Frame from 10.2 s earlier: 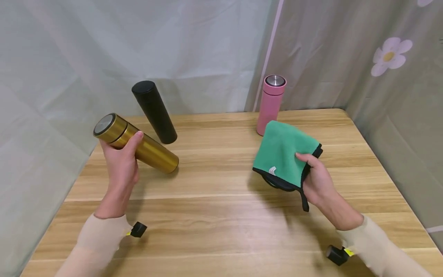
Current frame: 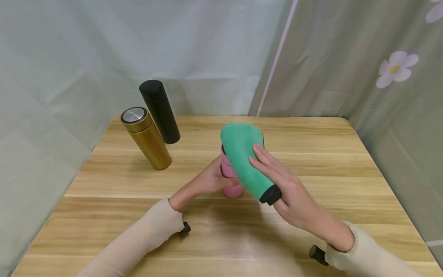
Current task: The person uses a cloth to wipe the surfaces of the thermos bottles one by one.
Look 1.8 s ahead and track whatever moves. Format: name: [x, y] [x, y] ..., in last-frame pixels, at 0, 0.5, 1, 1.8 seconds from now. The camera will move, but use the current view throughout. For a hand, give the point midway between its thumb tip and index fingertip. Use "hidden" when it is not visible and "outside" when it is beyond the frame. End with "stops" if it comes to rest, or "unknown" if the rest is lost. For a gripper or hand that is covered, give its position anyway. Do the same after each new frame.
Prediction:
pink thermos bottle: [232, 172] [233, 181] [233, 189] [235, 170]
green cloth with black trim: [248, 161] [234, 169] [223, 153] [248, 139]
right hand: [251, 171] [232, 184] [213, 163] [240, 137]

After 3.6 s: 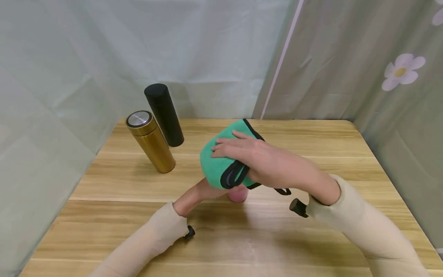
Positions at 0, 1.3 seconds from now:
pink thermos bottle: [238, 194] [240, 173]
green cloth with black trim: [229, 156] [264, 149]
right hand: [226, 161] [255, 148]

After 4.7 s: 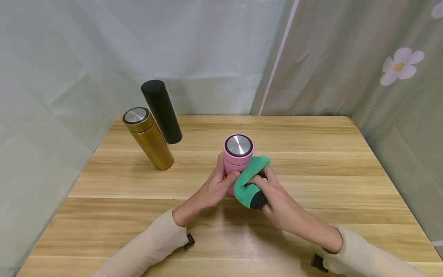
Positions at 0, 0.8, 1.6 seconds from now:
green cloth with black trim: [249, 182] [249, 191] [268, 182]
left hand: [230, 160] [230, 159] [230, 145]
right hand: [248, 191] [246, 203] [265, 179]

